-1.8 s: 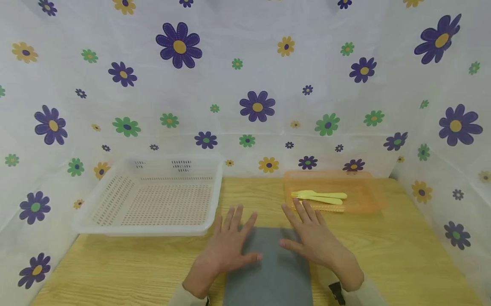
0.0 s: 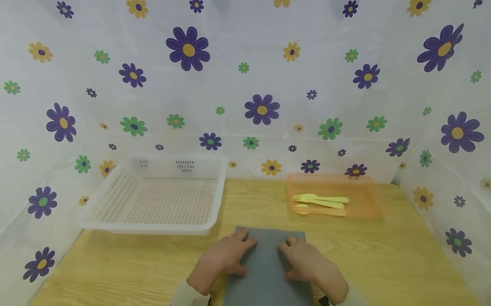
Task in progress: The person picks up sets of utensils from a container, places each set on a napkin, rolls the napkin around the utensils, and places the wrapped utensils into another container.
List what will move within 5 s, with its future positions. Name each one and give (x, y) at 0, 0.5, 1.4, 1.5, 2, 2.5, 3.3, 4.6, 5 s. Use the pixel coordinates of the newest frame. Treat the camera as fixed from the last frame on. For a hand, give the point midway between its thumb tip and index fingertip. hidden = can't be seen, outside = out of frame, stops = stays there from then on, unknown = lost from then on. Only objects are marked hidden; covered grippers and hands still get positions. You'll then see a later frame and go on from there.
right hand: (273, 258) (266, 258) (266, 259) (266, 258) (266, 257) (266, 256) (264, 257) stops

